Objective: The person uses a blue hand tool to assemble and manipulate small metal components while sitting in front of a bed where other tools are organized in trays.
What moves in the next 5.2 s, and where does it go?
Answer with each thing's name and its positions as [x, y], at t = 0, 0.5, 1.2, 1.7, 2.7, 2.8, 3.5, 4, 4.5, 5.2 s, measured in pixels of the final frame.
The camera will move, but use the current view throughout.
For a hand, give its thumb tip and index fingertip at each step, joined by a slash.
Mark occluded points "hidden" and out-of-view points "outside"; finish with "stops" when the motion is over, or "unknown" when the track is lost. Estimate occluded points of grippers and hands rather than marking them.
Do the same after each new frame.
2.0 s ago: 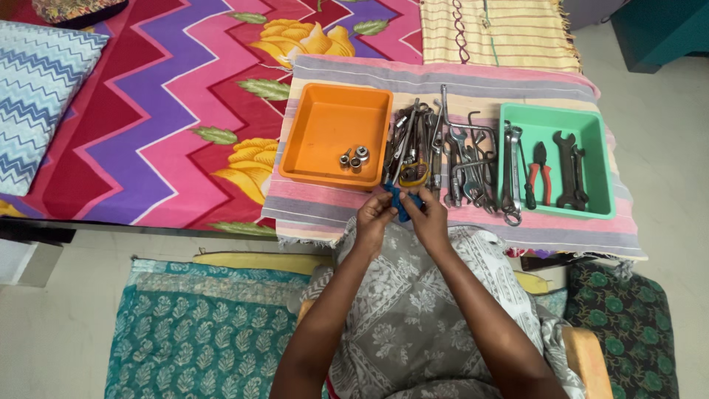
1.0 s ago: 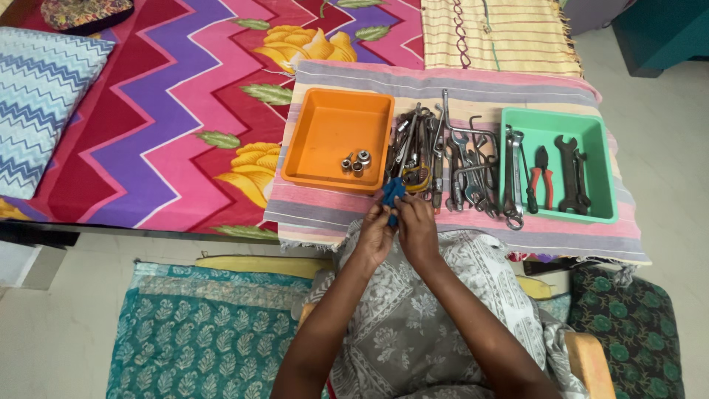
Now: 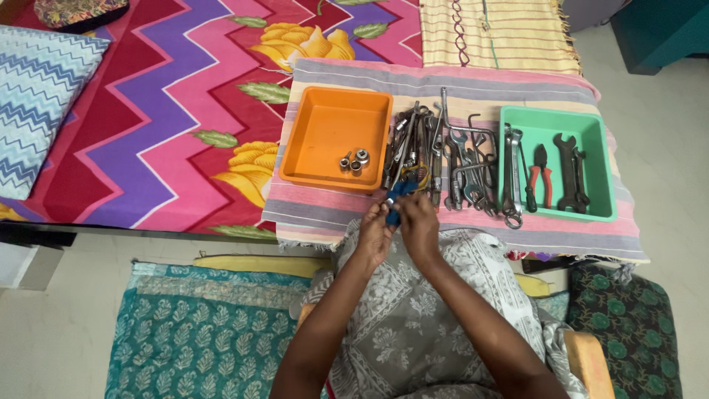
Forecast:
small blue cloth: [399, 193] [400, 198] [398, 199] [401, 204] [409, 208] [409, 210] [413, 212] [413, 213] [410, 213] [403, 216]
left hand: [387, 204]/[391, 195] [390, 206]/[391, 195] [390, 205]/[391, 196] [388, 206]/[393, 196] [397, 217]/[391, 191] [396, 207]/[391, 197] [392, 205]/[390, 199] [389, 203]/[387, 196] [386, 200]/[386, 191] [390, 205]/[390, 189]
right hand: [401, 209]/[398, 201] [400, 199]/[403, 194] [403, 216]/[395, 204] [402, 202]/[404, 194] [412, 203]/[415, 198] [409, 206]/[414, 198] [408, 208]/[412, 197] [406, 208]/[412, 204] [408, 213]/[409, 204] [397, 214]/[405, 210]

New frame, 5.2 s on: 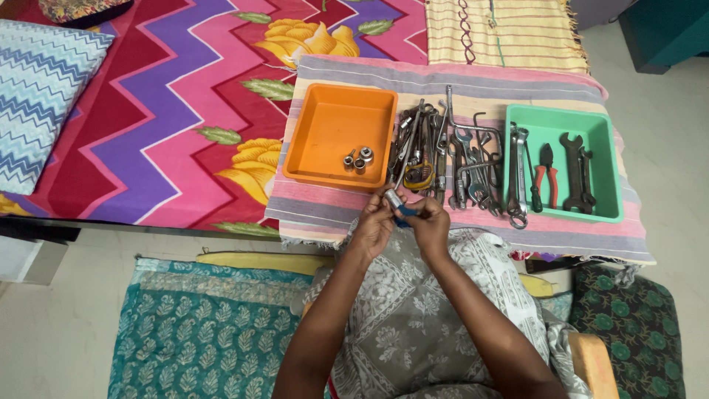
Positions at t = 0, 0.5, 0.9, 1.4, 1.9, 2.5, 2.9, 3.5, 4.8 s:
small blue cloth: [405, 214] [405, 213] [409, 208] [409, 211] [413, 213] [410, 207] [400, 214] [428, 193] [410, 215]
right hand: [399, 212]/[408, 208] [398, 212]/[401, 206] [407, 210]/[410, 202] [401, 212]/[410, 208] [404, 214]/[411, 209] [406, 210]/[411, 204] [409, 218]/[405, 213] [436, 196]/[435, 184] [412, 203]/[406, 195]

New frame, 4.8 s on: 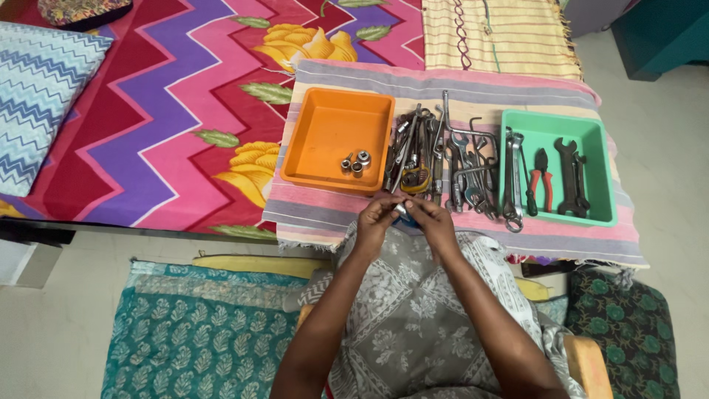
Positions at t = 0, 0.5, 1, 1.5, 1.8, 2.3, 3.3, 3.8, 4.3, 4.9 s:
small blue cloth: [408, 217] [400, 197] [393, 195] [396, 196] [393, 194] [399, 195] [405, 191] [397, 206] [421, 201] [409, 205]
left hand: [399, 212]/[400, 199] [394, 210]/[393, 197] [389, 206]/[394, 200] [388, 208]/[388, 203] [389, 208]/[391, 200] [389, 207]/[391, 199] [390, 207]/[395, 199] [382, 205]/[390, 205] [395, 204]/[396, 198] [400, 211]/[398, 198]
right hand: [410, 206]/[404, 198] [398, 213]/[400, 198] [391, 227]/[386, 204] [397, 217]/[389, 201] [399, 208]/[396, 195] [398, 212]/[393, 196] [398, 206]/[398, 193] [399, 217]/[392, 201] [423, 198]/[424, 189] [402, 211]/[408, 199]

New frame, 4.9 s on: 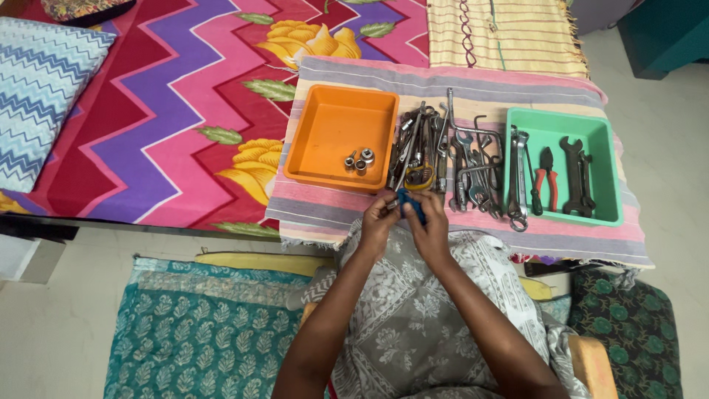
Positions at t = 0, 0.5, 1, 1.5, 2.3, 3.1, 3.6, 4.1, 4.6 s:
small blue cloth: [411, 204] [420, 210] [422, 206] [421, 211] [414, 220] [402, 200] [398, 205] [405, 202] [413, 222]
right hand: [404, 210]/[410, 198] [412, 210]/[413, 198] [409, 210]/[413, 197] [408, 212]/[419, 204] [411, 220]/[413, 214] [409, 210]/[403, 194] [412, 211]/[402, 203] [413, 212]/[407, 200] [414, 214]/[410, 213]

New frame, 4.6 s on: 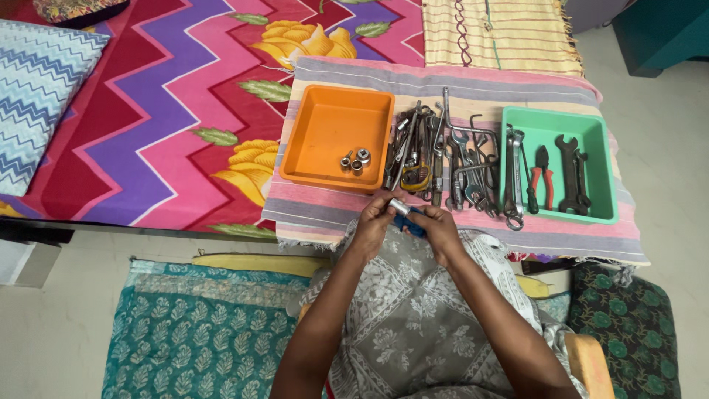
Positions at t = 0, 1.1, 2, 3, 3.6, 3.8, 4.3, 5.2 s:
small blue cloth: [410, 222] [400, 198] [393, 201] [405, 206] [400, 205] [399, 209] [404, 198] [411, 215]
left hand: [395, 209]/[399, 196] [386, 199]/[386, 188] [384, 202]/[387, 199] [394, 205]/[397, 198] [390, 203]/[395, 196] [387, 203]/[389, 197] [397, 207]/[397, 197] [401, 213]/[401, 201]
right hand: [411, 214]/[407, 213] [401, 197]/[400, 187] [397, 216]/[389, 203] [406, 201]/[404, 188] [402, 202]/[400, 191] [400, 203]/[400, 194] [408, 200]/[407, 188] [413, 203]/[415, 200]

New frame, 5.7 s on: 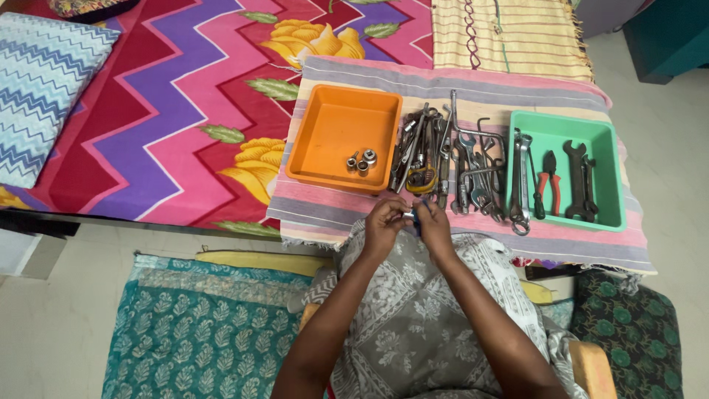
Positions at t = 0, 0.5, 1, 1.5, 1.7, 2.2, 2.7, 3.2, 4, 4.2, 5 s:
small blue cloth: [415, 219] [417, 218] [404, 208] [421, 211] [418, 211] [415, 215] [415, 211] [421, 212] [421, 212] [420, 212] [416, 218]
silver metal socket: [407, 214] [406, 214] [402, 209] [398, 204] [398, 204] [398, 203] [397, 199] [402, 204] [402, 202] [399, 202] [389, 199]
left hand: [410, 220]/[407, 208] [406, 219]/[406, 207] [402, 213]/[403, 198] [395, 202]/[398, 197] [397, 202]/[399, 196] [393, 201]/[400, 206] [400, 212]/[397, 185] [404, 209]/[401, 195] [402, 211]/[400, 188] [401, 209]/[401, 193] [393, 199]/[393, 192]
right hand: [418, 201]/[412, 207] [416, 205]/[413, 215] [406, 209]/[407, 193] [421, 216]/[428, 196] [411, 214]/[415, 201] [403, 219]/[412, 217] [404, 212]/[408, 209] [411, 213]/[414, 210] [412, 210]/[413, 213] [408, 210]/[412, 217] [419, 224]/[420, 209]

